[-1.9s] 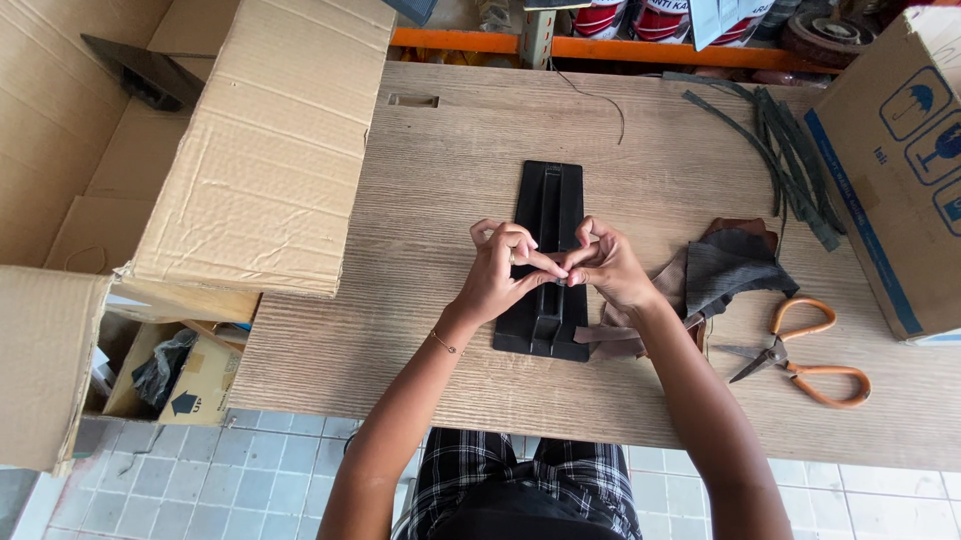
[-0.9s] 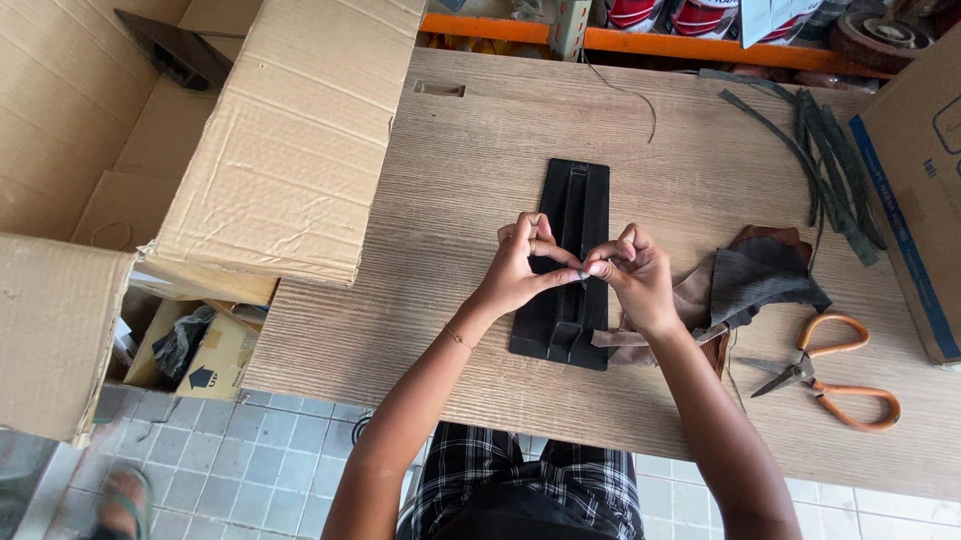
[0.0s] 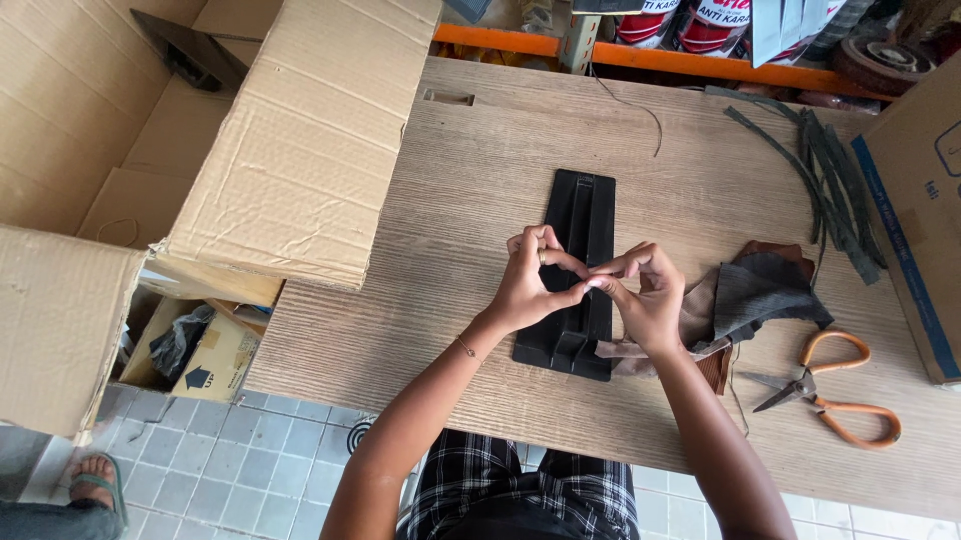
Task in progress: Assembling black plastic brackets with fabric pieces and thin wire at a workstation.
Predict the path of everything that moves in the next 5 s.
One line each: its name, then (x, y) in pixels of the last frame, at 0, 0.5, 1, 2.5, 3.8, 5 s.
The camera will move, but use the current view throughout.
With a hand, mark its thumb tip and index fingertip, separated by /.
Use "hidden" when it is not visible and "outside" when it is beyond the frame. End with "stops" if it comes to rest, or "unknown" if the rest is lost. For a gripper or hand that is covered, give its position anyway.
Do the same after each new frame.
small dark fabric strip: (587, 282) (582, 264) (585, 265) (589, 277) (578, 266) (573, 265)
left hand: (587, 290)/(560, 240) (578, 264)/(538, 240) (582, 270)/(550, 239) (579, 278)/(543, 241) (576, 268)/(535, 229) (570, 269)/(535, 243)
right hand: (594, 275)/(630, 277) (584, 277)/(608, 269) (586, 273)/(621, 272) (592, 273)/(643, 256) (587, 268)/(637, 269) (578, 264)/(625, 273)

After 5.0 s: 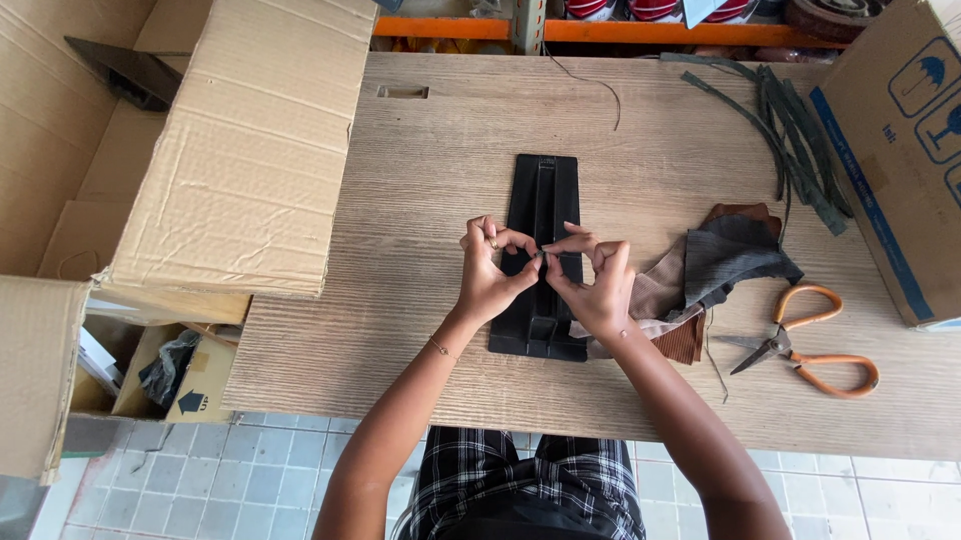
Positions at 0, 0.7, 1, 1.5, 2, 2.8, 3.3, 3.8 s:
small dark fabric strip: (542, 255) (544, 251) (545, 251) (546, 249) (549, 252) (548, 262) (565, 259) (570, 263)
left hand: (541, 259)/(502, 236) (542, 255)/(503, 232) (544, 257)/(505, 233) (542, 257)/(503, 225) (542, 263)/(504, 224) (543, 263)/(516, 233) (562, 277)/(559, 260) (562, 274)/(561, 268)
right hand: (547, 253)/(592, 258) (550, 252)/(586, 244) (549, 251)/(578, 259) (552, 247)/(594, 260) (556, 249)/(602, 253) (553, 272)/(574, 244) (572, 256)/(593, 228) (566, 287)/(583, 257)

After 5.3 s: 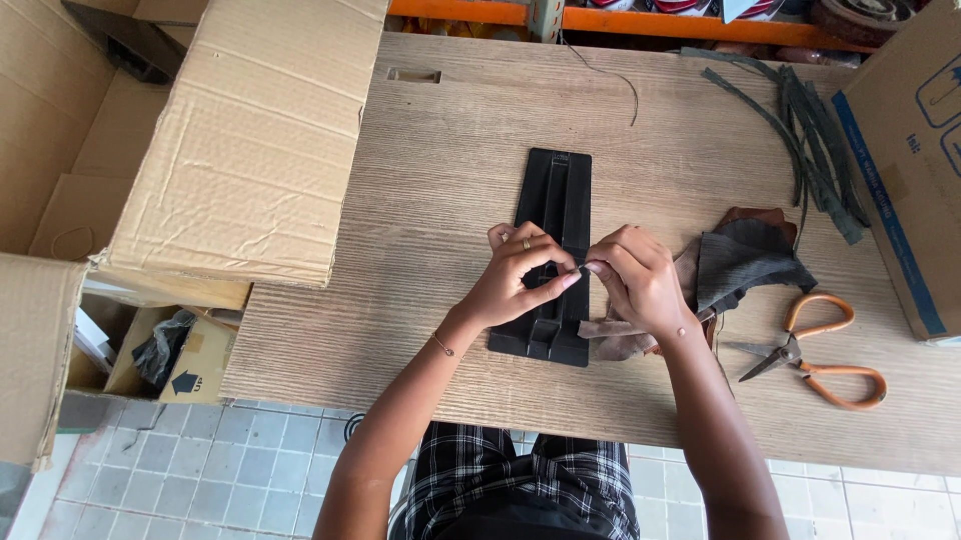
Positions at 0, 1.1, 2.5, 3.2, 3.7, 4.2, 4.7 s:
small dark fabric strip: (583, 270) (573, 278) (568, 283) (563, 268) (561, 266) (562, 269) (558, 257)
left hand: (578, 285)/(570, 277) (568, 290)/(563, 276) (567, 290)/(563, 283) (557, 270)/(540, 252) (555, 263)/(520, 234) (558, 269)/(536, 233) (552, 258)/(522, 230)
right hand: (586, 263)/(593, 261) (583, 279)/(580, 271) (554, 290)/(561, 274) (571, 266)/(567, 257) (569, 263)/(570, 254) (565, 266)/(567, 255) (562, 267)/(574, 236)

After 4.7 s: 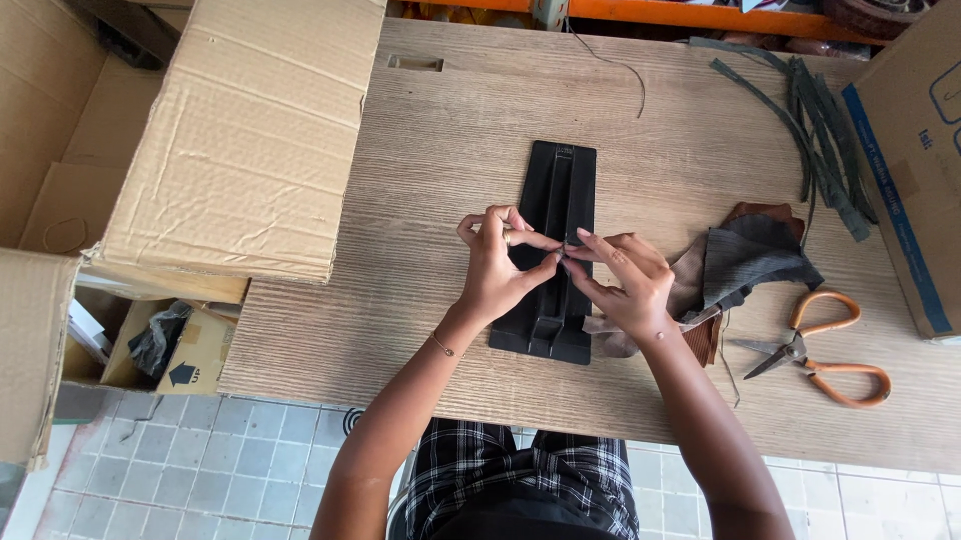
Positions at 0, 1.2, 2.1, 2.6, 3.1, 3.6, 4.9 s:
left hand: (557, 254)/(526, 224) (559, 245)/(519, 211) (558, 243)/(520, 215) (559, 243)/(529, 230) (559, 242)/(516, 210) (556, 245)/(546, 229) (570, 263)/(561, 263)
right hand: (567, 263)/(580, 231) (573, 240)/(626, 239) (570, 237)/(623, 229) (563, 237)/(611, 242) (567, 240)/(609, 244) (574, 242)/(618, 235) (576, 252)/(607, 250)

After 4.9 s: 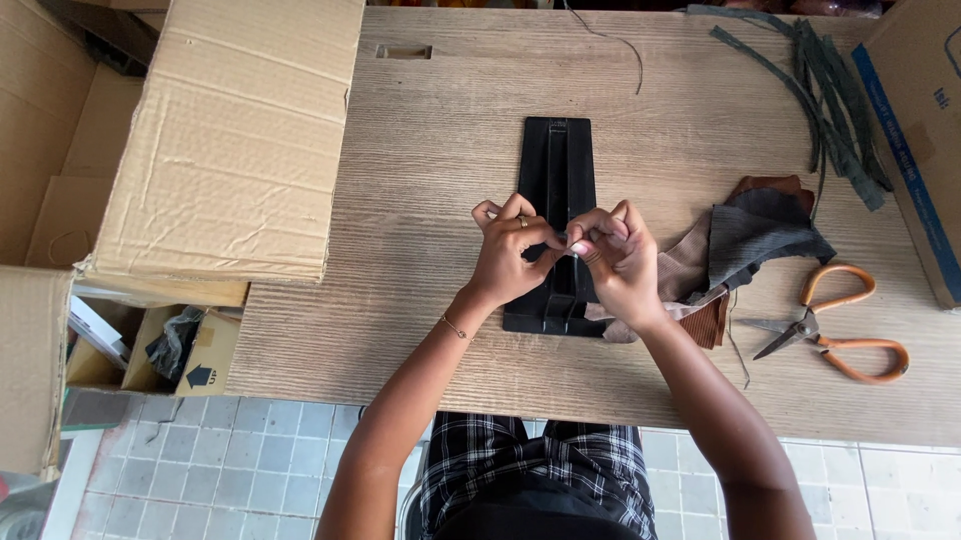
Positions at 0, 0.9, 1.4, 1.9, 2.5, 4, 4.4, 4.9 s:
black plastic trowel-shaped bracket: (557, 219) (557, 219) (561, 210) (561, 222) (567, 214) (762, 90) (884, 98) outside
small dark fabric strip: (569, 249) (560, 272) (549, 301) hidden hidden hidden hidden hidden
left hand: (570, 251)/(561, 251) (571, 302)/(567, 236) (562, 298)/(573, 227) (574, 289)/(567, 233) (577, 287)/(571, 223) (791, 105)/(733, 84) (946, 84)/(850, 74) outside
right hand: (575, 240)/(606, 236) (568, 300)/(576, 286) (552, 302)/(567, 298) (545, 321)/(562, 311) (522, 348)/(553, 342) (768, 148)/(751, 144) (911, 140)/(870, 141) outside

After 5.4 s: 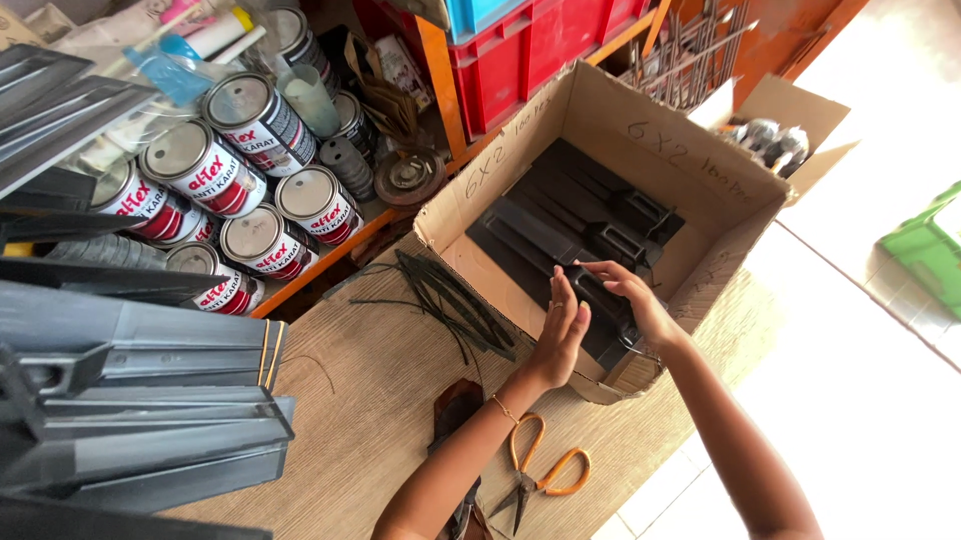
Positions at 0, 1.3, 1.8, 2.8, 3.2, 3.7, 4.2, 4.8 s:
black plastic trowel-shaped bracket: (559, 280) (534, 289) (525, 304) hidden hidden hidden hidden hidden
left hand: (581, 307)/(558, 270) (579, 258)/(546, 268) (574, 312)/(538, 265) outside outside outside outside outside
right hand: (611, 283)/(582, 264) (554, 287)/(544, 279) (534, 295)/(540, 252) outside outside (137, 539)/(123, 509) outside/(128, 493) outside/(41, 519)

